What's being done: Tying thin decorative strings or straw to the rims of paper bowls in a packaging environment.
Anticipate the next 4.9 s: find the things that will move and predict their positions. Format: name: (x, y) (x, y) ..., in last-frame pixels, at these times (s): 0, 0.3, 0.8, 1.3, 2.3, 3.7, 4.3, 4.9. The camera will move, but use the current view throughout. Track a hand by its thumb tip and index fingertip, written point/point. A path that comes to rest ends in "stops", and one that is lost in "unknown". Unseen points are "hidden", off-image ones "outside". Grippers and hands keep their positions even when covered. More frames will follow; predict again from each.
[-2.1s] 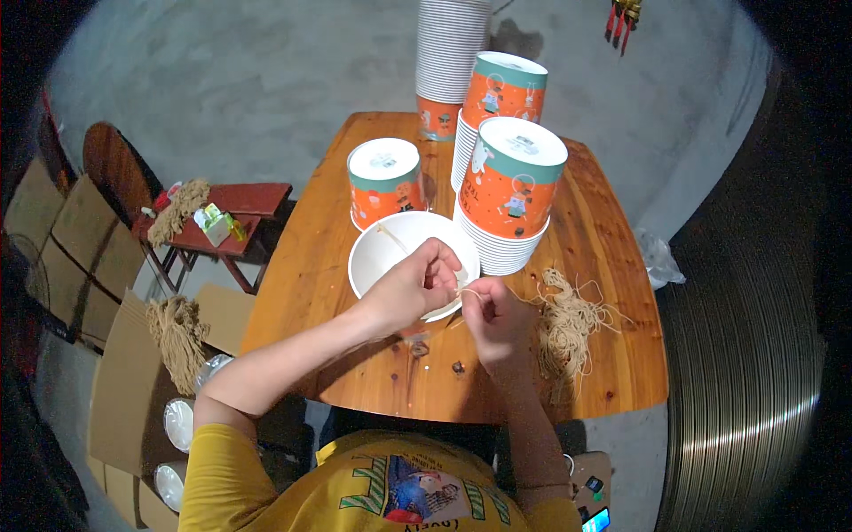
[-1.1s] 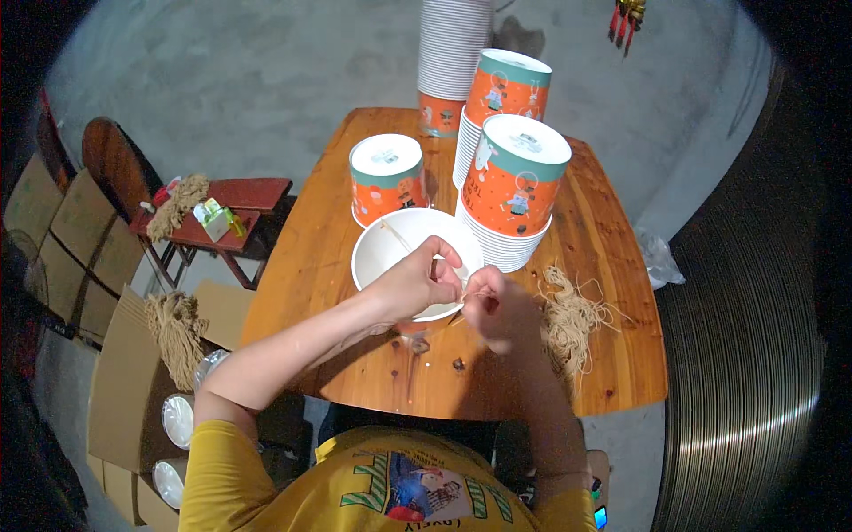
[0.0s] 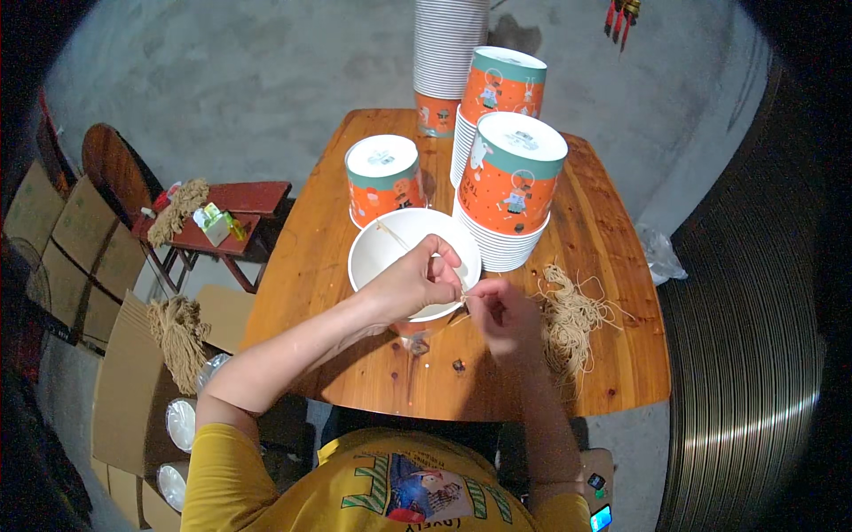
orange paper bucket with teal band: (411, 266) (417, 264) (414, 255) (410, 257) (414, 263) (387, 165) (382, 173) (382, 173)
orange paper bucket with teal band: (513, 174) (513, 174) (513, 174) (513, 174) (513, 174) (513, 174) (510, 174) (527, 130)
thin jute string: (462, 290) (464, 287) (456, 289) (451, 269) (441, 241) hidden hidden hidden
left hand: (457, 296)/(455, 266) (460, 306)/(468, 276) (443, 291)/(441, 286) (431, 298)/(428, 291) (423, 318)/(412, 316) (306, 234)/(314, 227) (469, 217)/(463, 184) (459, 204)/(456, 179)
right hand: (477, 298)/(475, 297) (476, 296)/(476, 297) (477, 300)/(476, 301) (479, 303)/(480, 299) (453, 265)/(455, 258) (431, 208)/(427, 213) (534, 178)/(547, 164) (570, 138)/(577, 126)

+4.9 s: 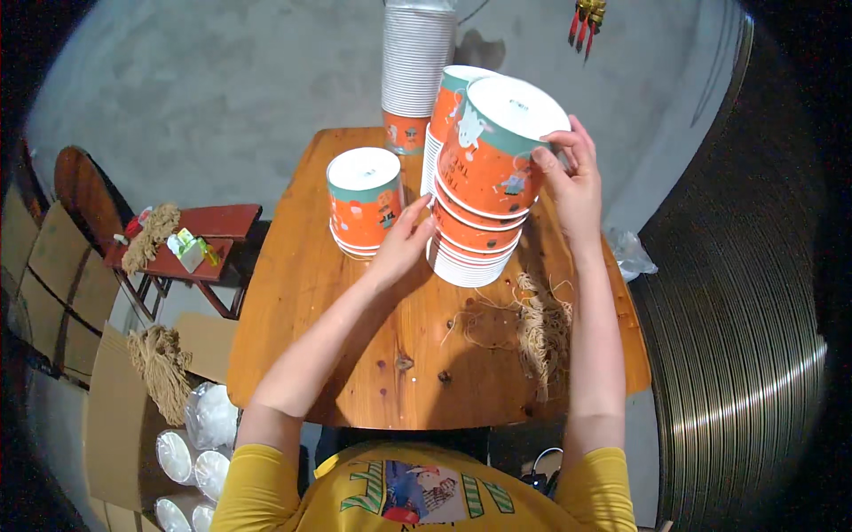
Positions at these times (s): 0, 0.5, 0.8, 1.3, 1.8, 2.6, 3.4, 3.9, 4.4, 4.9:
orange paper bucket with teal band: (498, 146) (525, 112) (542, 112) (501, 166) (361, 287) (380, 281) (376, 280) (376, 280) (356, 285) (350, 286)
thin jute string: (465, 311) (465, 311) (465, 311) (465, 311) (465, 311) (455, 324) (421, 354) (453, 333) (427, 314) (398, 313)
left hand: (433, 221)/(428, 196) (438, 156)/(445, 137) (451, 157)/(450, 134) (355, 164)/(397, 145) (324, 299)/(328, 280) (397, 342)/(396, 302) (409, 367)/(412, 353) (439, 337)/(443, 312) (334, 308)/(348, 286) (370, 329)/(380, 299)
right hand: (539, 152)/(545, 140) (577, 183)/(597, 170) (595, 167)/(615, 157) (574, 248)/(591, 240) (473, 294)/(473, 278) (454, 315)/(454, 309) (433, 361)/(427, 336) (459, 340)/(451, 332) (428, 320)/(430, 315) (402, 325)/(408, 324)

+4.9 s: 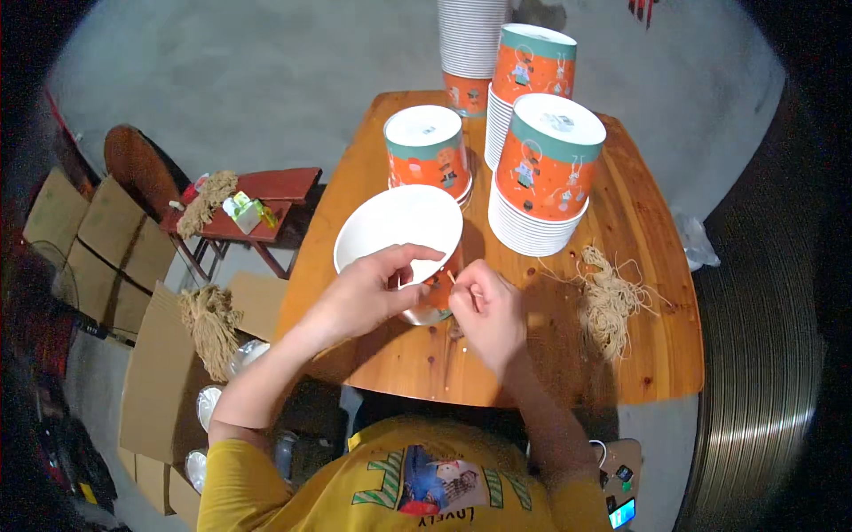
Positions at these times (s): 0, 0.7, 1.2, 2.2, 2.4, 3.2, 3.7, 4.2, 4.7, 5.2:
orange paper bucket with teal band: (402, 247) (413, 247) (416, 248) (414, 252) (414, 251) (421, 253) (429, 256) stops
thin jute string: (453, 279) (459, 294) (469, 287) (459, 286) (459, 283) (468, 275) (479, 272) (496, 272) (484, 281) (489, 275)
left hand: (421, 294)/(435, 263) (449, 304)/(446, 291) (442, 297)/(442, 278) (446, 276)/(450, 269) (447, 271)/(445, 272) (470, 267)/(471, 265) (479, 276)/(482, 275) (483, 273)/(486, 275) (483, 277)/(488, 274) (480, 280)/(482, 264)
right hand: (456, 293)/(462, 292) (463, 302)/(457, 307) (469, 293)/(478, 293) (460, 285)/(469, 284) (463, 283)/(472, 281) (473, 284)/(474, 282) (480, 248)/(478, 253) (488, 281)/(492, 283) (476, 289)/(483, 287) (493, 277)/(491, 275)

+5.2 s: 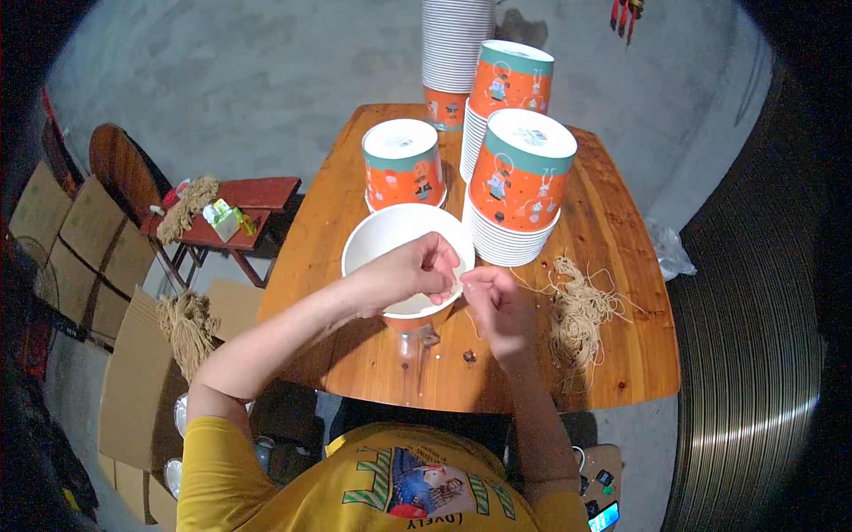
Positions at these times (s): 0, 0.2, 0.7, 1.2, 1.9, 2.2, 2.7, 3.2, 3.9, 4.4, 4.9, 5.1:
orange paper bucket with teal band: (407, 263) (411, 262) (415, 262) (414, 255) (417, 252) (417, 251) (416, 254) (421, 258) stops
right hand: (465, 284)/(463, 282) (461, 291)/(464, 286) (461, 289)/(465, 289) (469, 293)/(472, 289) (466, 293)/(473, 290) (464, 295)/(472, 289) (467, 290)/(472, 284) (478, 290)/(486, 280) (474, 294)/(482, 289) (476, 293)/(481, 287) (476, 300)/(482, 300) (472, 302)/(476, 298)

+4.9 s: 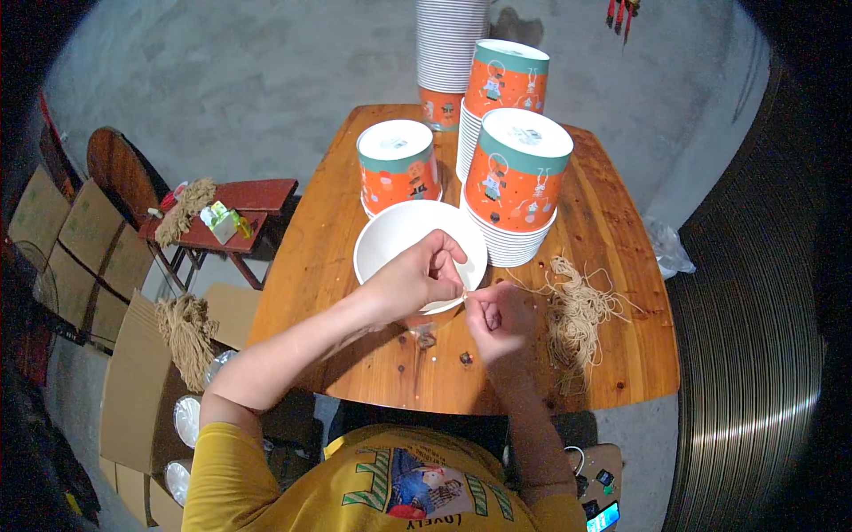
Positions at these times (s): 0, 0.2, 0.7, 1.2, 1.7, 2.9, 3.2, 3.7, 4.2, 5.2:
orange paper bucket with teal band: (418, 261) (418, 261) (419, 261) (418, 261) (422, 261) (428, 256) (429, 255) (428, 253) (428, 250) (429, 274)
thin jute string: (466, 293) (464, 294) (464, 291) (464, 285) (469, 289) (478, 289) (481, 291) (479, 295) (473, 297) (421, 287)
left hand: (459, 290)/(460, 264) (457, 293)/(459, 265) (459, 288)/(458, 265) (458, 284)/(455, 263) (462, 285)/(460, 268) (461, 292)/(464, 287) (458, 290)/(462, 291) (458, 287)/(458, 287) (461, 288)/(457, 283) (421, 307)/(405, 307)
right hand: (471, 301)/(477, 301) (467, 304)/(471, 300) (466, 298)/(472, 290) (470, 295)/(472, 291) (472, 295)/(478, 291) (488, 287)/(487, 288) (492, 288)/(492, 288) (494, 292)/(490, 286) (482, 301)/(483, 299) (433, 280)/(438, 278)

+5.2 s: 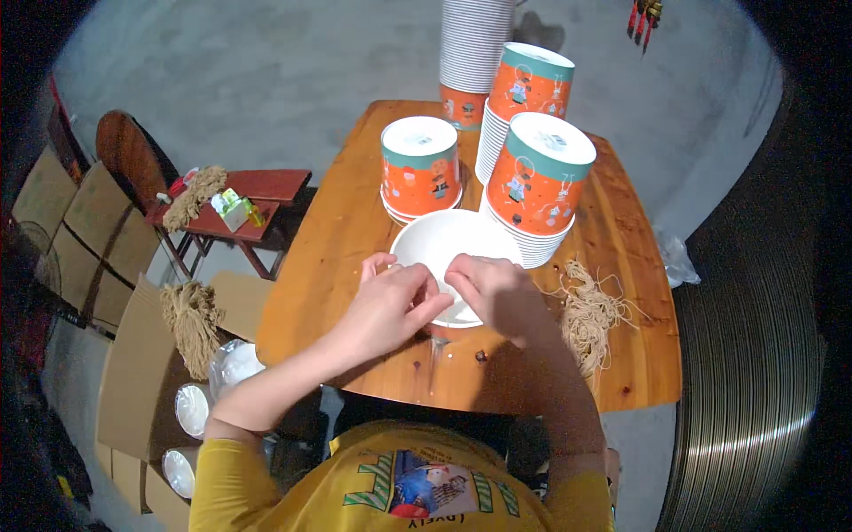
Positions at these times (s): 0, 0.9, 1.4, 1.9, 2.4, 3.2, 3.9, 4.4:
orange paper bucket with teal band: (453, 271) (453, 266) (454, 264) (449, 273) (429, 301) (440, 293) (440, 293) (445, 297)
thin jute string: (443, 283) (445, 278) (442, 280) (434, 256) (448, 261) (480, 267) (487, 311) (492, 311)
left hand: (443, 304)/(426, 303) (438, 328)/(437, 308) (427, 332)/(436, 318) (377, 291)/(385, 286) (358, 264)/(368, 252) (444, 382)/(458, 370) (467, 333)/(468, 317) (461, 361)/(459, 332)
right hand: (454, 277)/(459, 275) (453, 260)/(463, 262) (452, 264)/(458, 266) (478, 247)/(478, 249) (512, 249)/(496, 245) (508, 268)/(493, 263) (497, 320)/(488, 284) (518, 318)/(522, 322)

